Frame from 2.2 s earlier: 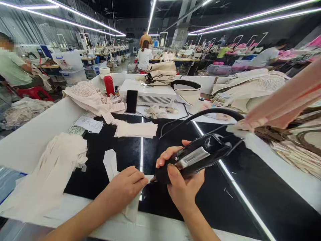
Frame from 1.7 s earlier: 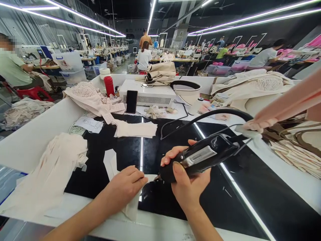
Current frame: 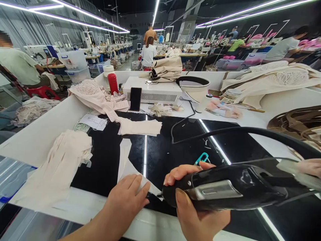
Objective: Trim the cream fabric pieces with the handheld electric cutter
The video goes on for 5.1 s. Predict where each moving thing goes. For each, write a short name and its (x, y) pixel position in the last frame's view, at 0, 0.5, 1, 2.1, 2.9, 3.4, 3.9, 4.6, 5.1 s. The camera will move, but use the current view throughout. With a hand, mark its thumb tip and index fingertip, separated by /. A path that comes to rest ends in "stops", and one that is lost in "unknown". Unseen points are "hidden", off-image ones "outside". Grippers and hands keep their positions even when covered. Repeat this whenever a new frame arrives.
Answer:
black handheld electric cutter: (223, 187) (203, 161) (194, 156) (181, 149) (187, 144) (227, 178) (222, 187) (225, 189) (221, 183)
cream fabric piece: (129, 171) (132, 173) (133, 172) (132, 170) (138, 177) (138, 177) (137, 176) stops
left hand: (147, 193)/(149, 183) (158, 218)/(151, 186) (158, 217)/(152, 186) (154, 216)/(151, 187) (116, 181)/(134, 178) (129, 186)/(134, 191) (152, 202)/(155, 202) (145, 196)/(151, 195) (146, 194)/(153, 195)
right hand: (174, 179)/(198, 164) (171, 161)/(189, 145) (164, 156)/(181, 142) (155, 150)/(171, 138) (161, 146)/(176, 137) (192, 178)/(206, 156) (184, 188)/(199, 164) (183, 189)/(199, 164) (184, 181)/(200, 158)

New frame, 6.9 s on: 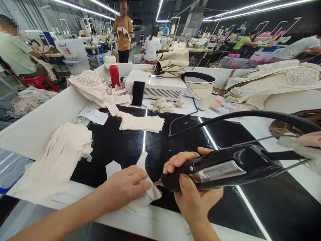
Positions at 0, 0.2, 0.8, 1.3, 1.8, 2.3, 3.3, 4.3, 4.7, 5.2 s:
black handheld electric cutter: (218, 169) (219, 169) (201, 157) (194, 151) (193, 150) (196, 149) (178, 139) (215, 133) (243, 159) (243, 159)
teal thread snips: (205, 158) (205, 158) (205, 158) (205, 158) (205, 158) (205, 158) (205, 158) (205, 158) (195, 168) (208, 169)
left hand: (147, 188)/(150, 185) (145, 186)/(149, 183) (144, 187)/(151, 182) (145, 189)/(151, 181) (138, 169)/(145, 169) (136, 175)/(142, 172) (137, 176)/(143, 172) (154, 178)/(152, 176) unknown
right hand: (181, 169)/(198, 149) (181, 170)/(199, 150) (172, 157)/(190, 142) (167, 151)/(185, 138) (167, 154)/(185, 139) (162, 153)/(183, 140) (156, 141)/(170, 135) (173, 157)/(177, 139) (199, 169)/(191, 159) (199, 170)/(198, 163)

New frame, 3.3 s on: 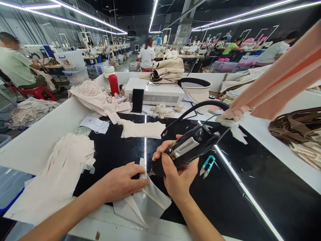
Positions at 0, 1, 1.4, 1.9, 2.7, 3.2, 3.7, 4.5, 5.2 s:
black handheld electric cutter: (185, 150) (218, 141) (249, 166) stops
cream fabric piece: (143, 199) (146, 199) hidden hidden (160, 206) (159, 216) (158, 218) (161, 222) (161, 225)
teal thread snips: (207, 166) (207, 166) (200, 174) (214, 176) (199, 211) (187, 218) (184, 218) (184, 221) (183, 223)
left hand: (142, 187)/(148, 182) (160, 189)/(157, 186) unknown
right hand: (160, 150)/(174, 143) (178, 165)/(180, 146) (205, 175)/(195, 165) (205, 177)/(203, 168) (206, 213)/(185, 204) (190, 219)/(172, 210) (185, 214)/(173, 218) (184, 215)/(170, 214) (180, 217)/(170, 219)

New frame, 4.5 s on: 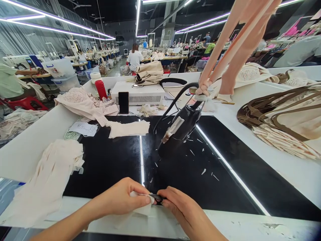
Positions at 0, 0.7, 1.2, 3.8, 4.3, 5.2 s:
cream fabric piece: (143, 206) (143, 208) (144, 209) hidden (148, 230) (130, 128)
teal thread snips: (158, 198) (156, 200) (156, 200) (217, 175) (217, 175) hidden
left hand: (151, 200)/(151, 211) (149, 201)/(146, 215) (150, 202)/(145, 214) outside outside/(148, 238) (112, 117)/(114, 121)
right hand: (162, 196)/(153, 199) (159, 198)/(153, 203) (159, 198)/(154, 206) (153, 211)/(141, 203) unknown

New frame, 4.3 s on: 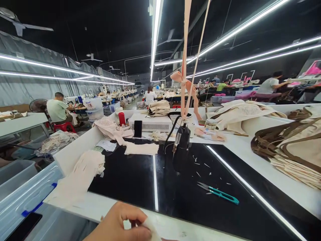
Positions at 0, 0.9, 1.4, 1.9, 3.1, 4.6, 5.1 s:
cream fabric piece: (152, 231) (137, 145) (140, 147) (138, 147) stops
cream fabric piece: hidden hidden hidden hidden (113, 173) (133, 180) (131, 191)
left hand: (149, 234)/(151, 236) (129, 137)/(130, 141) (133, 153)/(136, 154) (125, 158)/(129, 153) (114, 155)/(112, 163) (113, 185)/(112, 187) (145, 190)/(145, 191)

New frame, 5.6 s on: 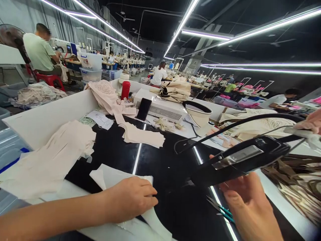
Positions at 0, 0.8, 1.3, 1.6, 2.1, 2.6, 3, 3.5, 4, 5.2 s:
black handheld electric cutter: (238, 159) (206, 155) (205, 155) (203, 155) (200, 155) (202, 155) (200, 154) (200, 155) (194, 154) (234, 169)
cream fabric piece: (130, 191) (126, 189) (125, 189) (124, 188) (122, 188) (122, 188) (121, 187) (122, 188) (122, 188) (117, 179)
left hand: (147, 198)/(152, 204) (155, 202)/(155, 194) (154, 201)/(154, 193) (154, 199)/(153, 192) (151, 197)/(151, 191) (150, 197)/(150, 192) (150, 198)/(151, 191) (150, 198)/(151, 192) (150, 198)/(150, 191) (140, 177)/(143, 171)
right hand: (227, 177)/(223, 152) (178, 146)/(197, 136) (177, 148)/(195, 137) (176, 149)/(193, 138) (175, 149)/(190, 140) (176, 148)/(192, 141) (173, 149)/(190, 141) (172, 148)/(190, 139) (169, 148)/(186, 141) (195, 158)/(215, 148)

